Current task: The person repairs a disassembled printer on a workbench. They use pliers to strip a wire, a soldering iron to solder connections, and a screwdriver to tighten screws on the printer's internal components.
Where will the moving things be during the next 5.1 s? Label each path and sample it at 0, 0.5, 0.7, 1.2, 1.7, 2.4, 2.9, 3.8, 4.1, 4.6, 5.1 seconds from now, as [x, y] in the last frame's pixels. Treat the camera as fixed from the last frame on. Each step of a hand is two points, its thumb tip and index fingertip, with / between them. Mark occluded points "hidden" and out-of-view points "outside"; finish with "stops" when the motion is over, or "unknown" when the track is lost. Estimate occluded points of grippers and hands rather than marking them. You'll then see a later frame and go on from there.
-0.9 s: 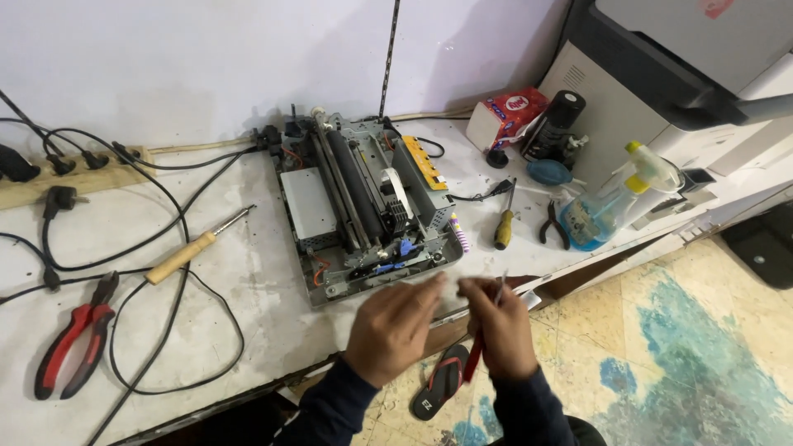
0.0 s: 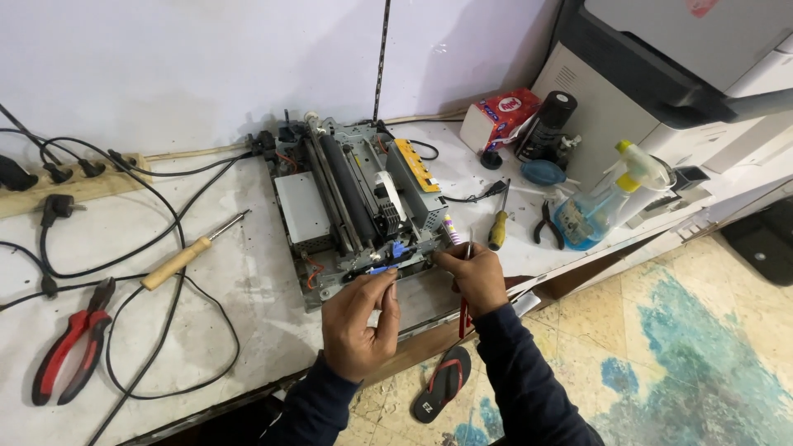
red utility knife: [466, 297] [468, 298] [466, 301] [463, 301] [448, 341] [429, 385] [427, 395] [390, 353] [388, 353] [393, 352] [399, 351]
short thin wire: [415, 265] [411, 261] [408, 263] [411, 267] [410, 298] [372, 308] [339, 318] hidden hidden hidden hidden
left hand: [390, 288]/[397, 272] [374, 286]/[380, 271] [373, 287]/[380, 273] [382, 294]/[390, 276] [402, 303]/[404, 314] [343, 308]/[349, 328] [330, 304]/[338, 330] [359, 347]/[346, 371] [360, 352]/[348, 369] [368, 360]/[356, 369] [371, 356]/[367, 364]
right hand: [433, 255]/[450, 262] [447, 250]/[447, 255] [438, 254]/[439, 252] [435, 258]/[440, 262] [422, 298]/[423, 304] [399, 394]/[424, 352] [430, 357]/[410, 383] [358, 370]/[394, 366] [359, 369]/[391, 365] [366, 369]/[391, 360] [371, 367]/[397, 358]

